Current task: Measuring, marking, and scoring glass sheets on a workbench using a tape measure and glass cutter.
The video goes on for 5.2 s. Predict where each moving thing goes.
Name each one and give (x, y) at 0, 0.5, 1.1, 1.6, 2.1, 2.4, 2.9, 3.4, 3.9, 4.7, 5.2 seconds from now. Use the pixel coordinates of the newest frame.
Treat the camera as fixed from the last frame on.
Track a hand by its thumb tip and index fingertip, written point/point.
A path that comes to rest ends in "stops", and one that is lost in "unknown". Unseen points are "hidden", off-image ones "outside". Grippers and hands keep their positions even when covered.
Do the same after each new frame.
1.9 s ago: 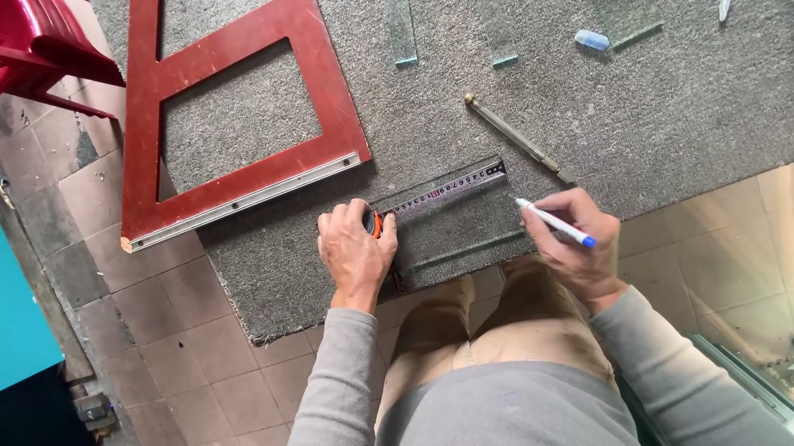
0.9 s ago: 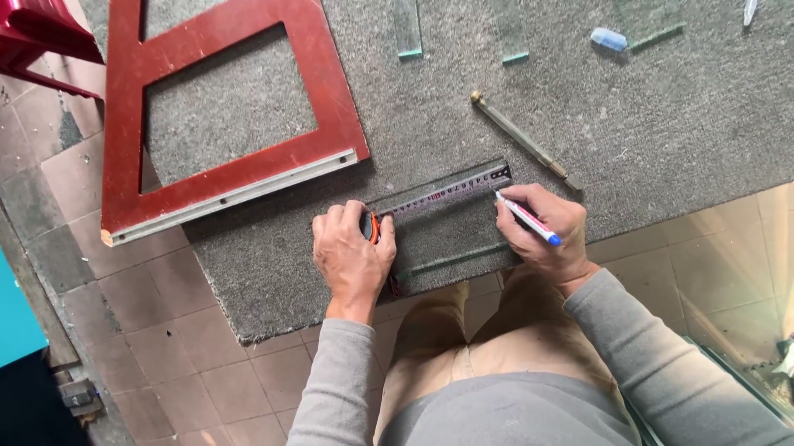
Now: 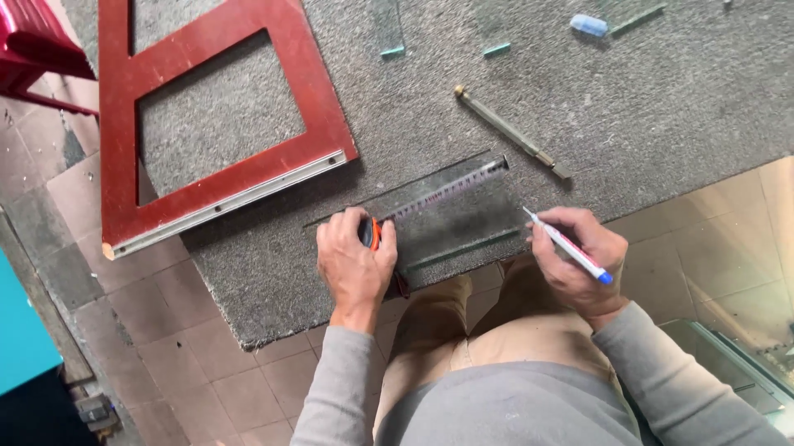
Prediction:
black and orange tape measure: (368, 232) (379, 263) (381, 263) (382, 264) (379, 264) (516, 187) (604, 56) (612, 52) stops
white marker with blue end: (568, 247) (551, 267) (538, 264) (536, 262) (624, 252) (702, 125) (716, 15) stops
brass-tipped glass cutter: (510, 131) (510, 131) (510, 131) (510, 131) (510, 131) (510, 131) (510, 131) (510, 131) (548, 118) (533, 180) (529, 252)
large red triangular square: (196, 45) (196, 45) (196, 45) (196, 45) (196, 45) (196, 45) (196, 45) (196, 45) (196, 45) (202, 52) (336, 143)
small tapered glass strip: (387, 25) (387, 25) (387, 25) (387, 25) (387, 25) (387, 25) (387, 25) (367, 16) outside stops
left hand: (386, 226)/(368, 222) (397, 261)/(378, 254) (399, 261)/(380, 255) (399, 263)/(381, 255) (401, 246)/(392, 261) (550, 166)/(540, 196) outside (384, 14)/(359, 32) outside/(432, 6) (278, 233)/(239, 199) (370, 307)/(339, 261)
right hand: (535, 224)/(538, 220) (521, 246)/(525, 244) (510, 241)/(511, 241) (508, 240)/(510, 240) (601, 228)/(594, 219) (703, 140)/(715, 103) (615, 48)/(611, 56) (515, 138)/(531, 119) (565, 172)/(569, 153) (508, 200)/(513, 211) (500, 252)/(500, 279)

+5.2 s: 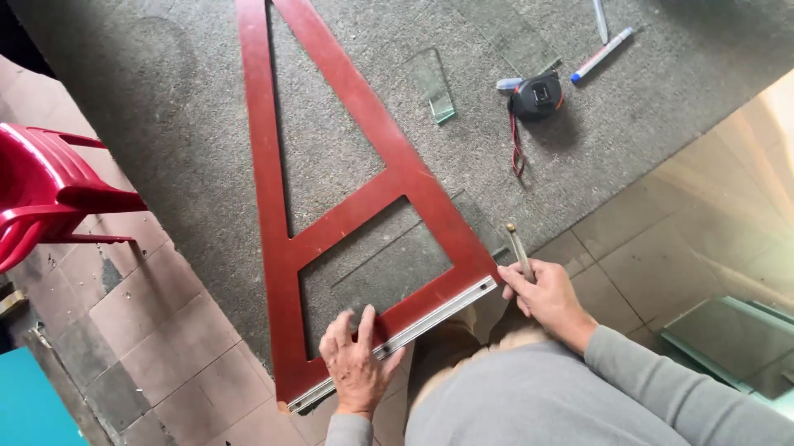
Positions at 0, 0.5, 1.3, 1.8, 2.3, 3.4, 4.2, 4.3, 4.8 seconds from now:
brass-tipped glass cutter: (524, 263) (509, 254) (510, 256) (509, 257) (509, 256) (543, 217) (550, 257) (518, 253) (488, 224)
left hand: (405, 347)/(370, 310) (402, 328)/(386, 290) (427, 318)/(394, 290) (443, 317)/(413, 259) (464, 299)/(441, 246) (460, 302)/(446, 246) stops
right hand: (501, 269)/(508, 292) (487, 261)/(498, 283) (488, 265)/(496, 286) (492, 266)/(494, 280) (494, 267)/(497, 278) (517, 217)/(515, 208) (519, 251)/(519, 249) (490, 242)/(493, 240) (467, 217)/(481, 222)

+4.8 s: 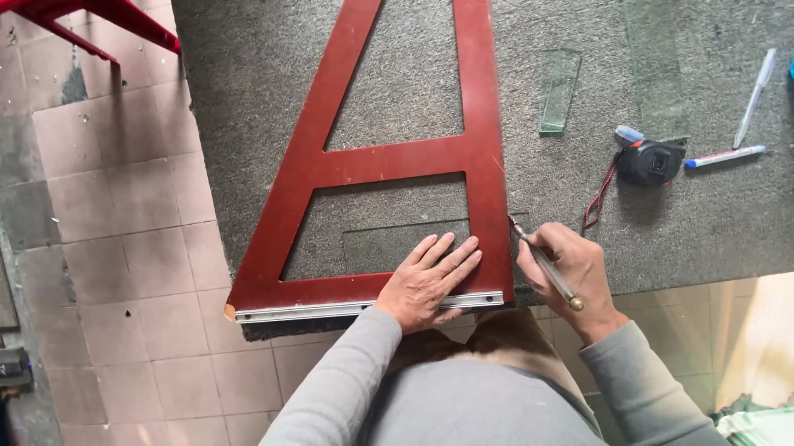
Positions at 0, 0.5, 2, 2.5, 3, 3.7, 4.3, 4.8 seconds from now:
brass-tipped glass cutter: (545, 263) (536, 266) hidden (542, 180) (563, 309) (535, 337) (554, 328) (544, 313)
large red triangular square: (392, 162) (389, 161) hidden (301, 55) stops
rectangular glass sheet: (403, 248) (403, 248) hidden hidden (458, 274) (440, 294) (432, 271) (420, 268)

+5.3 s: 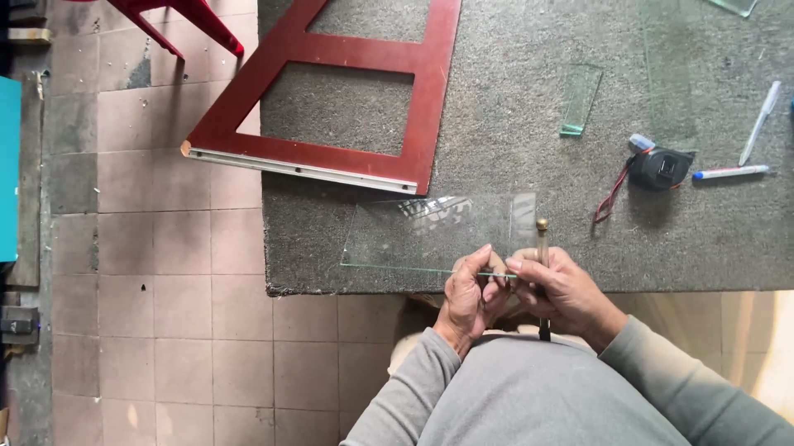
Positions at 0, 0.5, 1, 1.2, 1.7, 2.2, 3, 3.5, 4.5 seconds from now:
black and orange tape measure: (659, 168) (659, 168) (659, 168) (659, 168) (675, 171) (535, 289) (396, 222) (395, 223) (403, 230)
white marker with blue end: (732, 172) (732, 172) (732, 172) (732, 172) (727, 182) (585, 251) (609, 217) (573, 258) (539, 254)
brass-tipped glass cutter: (542, 275) (628, 159) (644, 120) (744, 95) (749, 110) (749, 110) (749, 110) hidden hidden
rectangular glass sheet: (431, 233) (438, 240) (455, 238) stops
narrow glass offcut: (524, 230) (607, 123) (577, 105) stops
left hand: (489, 245)/(506, 282) (499, 244)/(518, 276) (514, 282)/(508, 301) (562, 263)/(546, 253) (673, 195)/(680, 155) (545, 291)/(533, 275) (416, 228)/(394, 223) (414, 228)/(394, 219) (416, 236)/(401, 224)
right hand: (510, 263)/(511, 282) (587, 148)/(614, 172) (647, 100)/(636, 123) (748, 106)/(750, 93) (724, 196)/(732, 192) (550, 275)/(550, 264) (573, 216)/(580, 208) (546, 241)/(552, 243) (518, 236)/(521, 239)

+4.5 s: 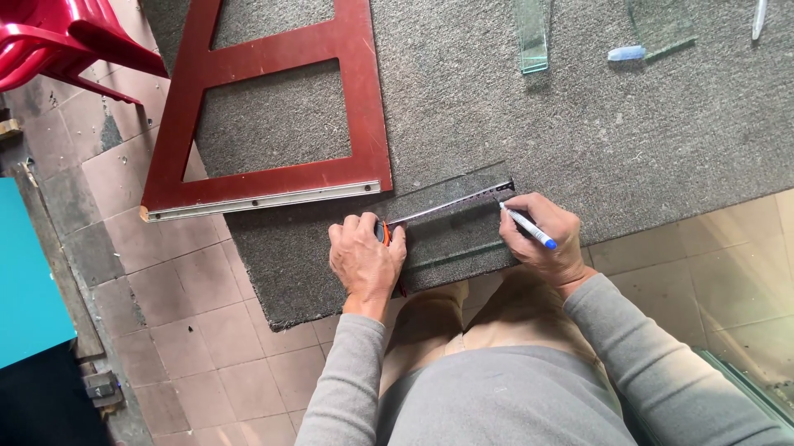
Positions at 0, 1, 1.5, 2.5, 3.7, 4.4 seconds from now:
black and orange tape measure: (382, 233) (389, 252) (403, 265) (406, 263) (608, 145) (608, 145)
white marker with blue end: (528, 225) (574, 273) (549, 270) (591, 278) (702, 74) (702, 74)
brass-tipped glass cutter: hidden hidden hidden hidden outside (566, 235)
large red triangular square: (270, 53) (270, 53) (270, 53) (270, 53) (269, 54) (318, 102)
left hand: (398, 235)/(378, 228) (407, 252)/(388, 248) (421, 267)/(400, 260) (426, 264)/(404, 261) (336, 216)/(307, 164) (363, 284)/(348, 231)
right hand: (503, 208)/(507, 211) (545, 251)/(545, 251) (522, 250)/(526, 251) (558, 252)/(561, 249) outside (544, 241)/(544, 245)

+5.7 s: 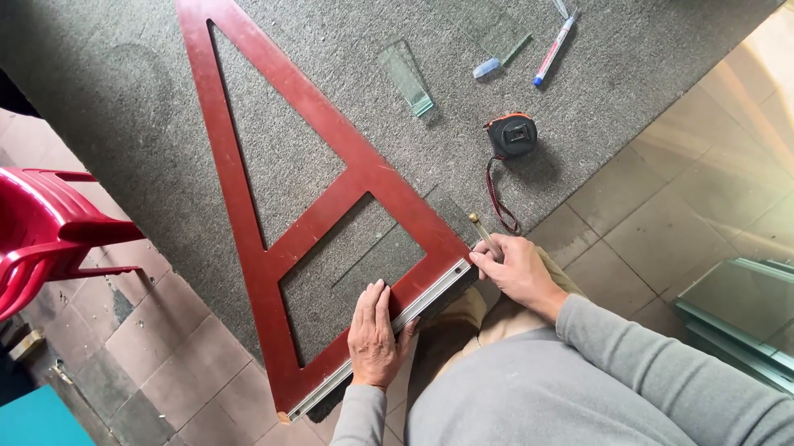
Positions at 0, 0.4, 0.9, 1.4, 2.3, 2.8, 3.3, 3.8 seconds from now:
brass-tipped glass cutter: (491, 244) (540, 247) (520, 345) (417, 385) (553, 372) (555, 285) (466, 231) (469, 213)
left hand: (412, 317)/(386, 287) (425, 313)/(380, 270) (423, 312)/(395, 269) (420, 304)/(394, 266) (416, 315)/(385, 272) (418, 314)/(386, 272) (422, 317)/(391, 267) (423, 313)/(390, 264)
right hand: (472, 253)/(475, 262) (517, 253)/(506, 266) (509, 341)/(505, 332) (415, 398)/(412, 387) (546, 361)/(538, 367) (543, 266)/(535, 279) (444, 228)/(449, 228) (442, 208)/(455, 210)

